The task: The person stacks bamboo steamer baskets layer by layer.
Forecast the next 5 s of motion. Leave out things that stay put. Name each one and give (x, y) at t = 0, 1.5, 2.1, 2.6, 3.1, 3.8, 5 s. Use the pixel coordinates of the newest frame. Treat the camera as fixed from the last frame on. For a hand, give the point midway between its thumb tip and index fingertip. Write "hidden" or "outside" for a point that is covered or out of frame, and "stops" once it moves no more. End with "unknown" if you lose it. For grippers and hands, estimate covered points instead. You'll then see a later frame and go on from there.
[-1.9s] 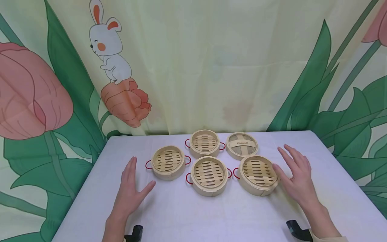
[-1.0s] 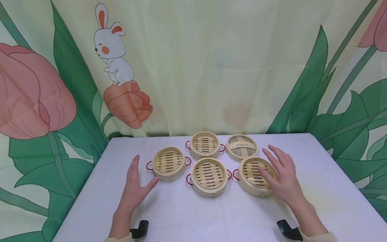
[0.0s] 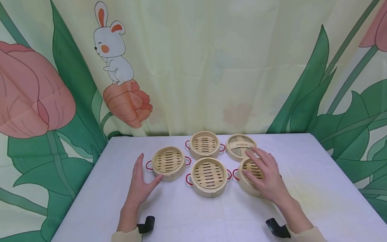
left hand: (154, 165) (156, 164) (158, 164) (160, 166) stops
right hand: (247, 163) (227, 170) (221, 175) (218, 179) (216, 184) (214, 190) (216, 193)

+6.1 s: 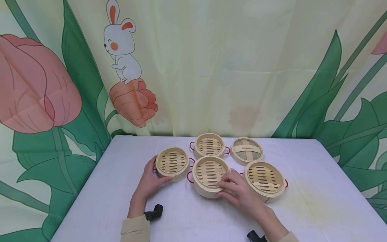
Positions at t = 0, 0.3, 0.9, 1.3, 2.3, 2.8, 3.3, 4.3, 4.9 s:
bamboo steamer basket with red handles: (212, 175) (208, 171) (198, 161) (191, 155) (177, 151) (172, 154) stops
right hand: (219, 192) (216, 188) (204, 178) (197, 172) (181, 166) (176, 167) (173, 169) (172, 168) (189, 155)

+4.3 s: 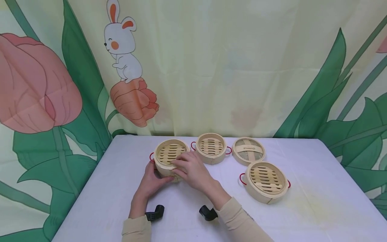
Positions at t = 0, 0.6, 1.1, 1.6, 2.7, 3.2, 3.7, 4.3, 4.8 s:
right hand: (173, 168) (190, 155) (204, 148) (211, 148) (215, 156) (215, 159) (216, 159) (215, 158) (215, 154)

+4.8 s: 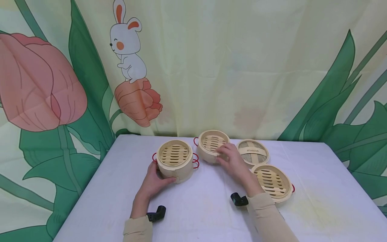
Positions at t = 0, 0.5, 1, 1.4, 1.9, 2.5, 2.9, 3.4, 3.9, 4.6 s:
bamboo steamer basket with red handles: (213, 146) (214, 138) (209, 131) (200, 130) (183, 137) (173, 146) stops
right hand: (218, 156) (218, 150) (212, 143) (204, 142) (188, 149) (177, 157) (176, 160) (175, 161) (174, 160) (177, 155)

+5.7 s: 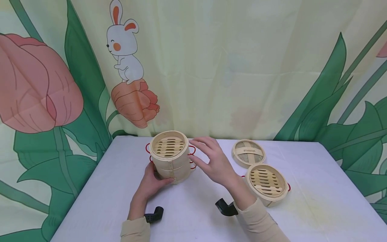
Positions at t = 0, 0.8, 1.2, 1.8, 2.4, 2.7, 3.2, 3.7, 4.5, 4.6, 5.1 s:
right hand: (191, 151) (212, 150) (221, 152) (236, 156) (253, 160) (260, 163) (267, 170) (272, 176) (272, 189) (272, 189) (272, 194)

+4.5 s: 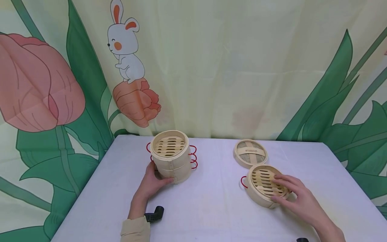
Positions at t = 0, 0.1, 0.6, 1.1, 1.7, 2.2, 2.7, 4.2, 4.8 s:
bamboo steamer basket with red handles: (267, 186) (267, 186) (267, 186) (267, 186) (266, 186) (266, 186) (266, 184) (258, 165) (248, 154)
right hand: (274, 190) (274, 190) (274, 195) (277, 201) (278, 204) (279, 202) (279, 200) (268, 184) (257, 169)

